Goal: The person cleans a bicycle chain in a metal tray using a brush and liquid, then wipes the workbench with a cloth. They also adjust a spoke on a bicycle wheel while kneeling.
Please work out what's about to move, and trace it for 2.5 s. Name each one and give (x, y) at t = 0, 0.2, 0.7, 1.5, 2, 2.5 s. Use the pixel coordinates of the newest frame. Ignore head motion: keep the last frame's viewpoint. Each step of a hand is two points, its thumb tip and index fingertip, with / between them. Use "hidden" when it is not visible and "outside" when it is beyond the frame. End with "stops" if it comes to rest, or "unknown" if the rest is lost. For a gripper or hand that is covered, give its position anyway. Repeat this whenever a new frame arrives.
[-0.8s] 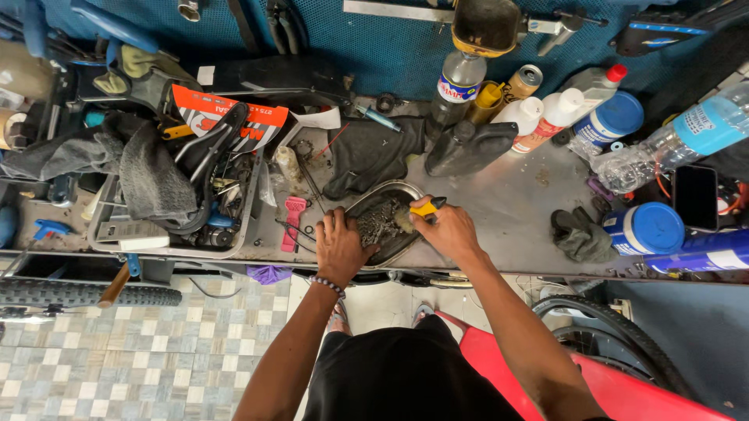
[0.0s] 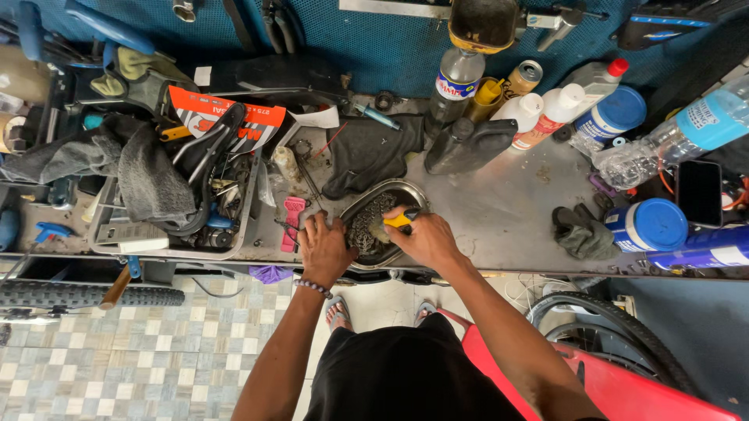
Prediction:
yellow-handled brush: (397, 221) (395, 223) (400, 222) (408, 216) (413, 216) (430, 202)
left hand: (354, 253)/(340, 225) (346, 242)/(339, 235) (360, 243)/(345, 231) (369, 250)/(343, 241) (359, 245)/(345, 237) (363, 199)/(357, 187)
right hand: (388, 230)/(389, 217) (386, 231)/(387, 218) (390, 230)/(393, 217) (397, 226)/(399, 213) (401, 223)/(405, 211) (415, 211)/(420, 199)

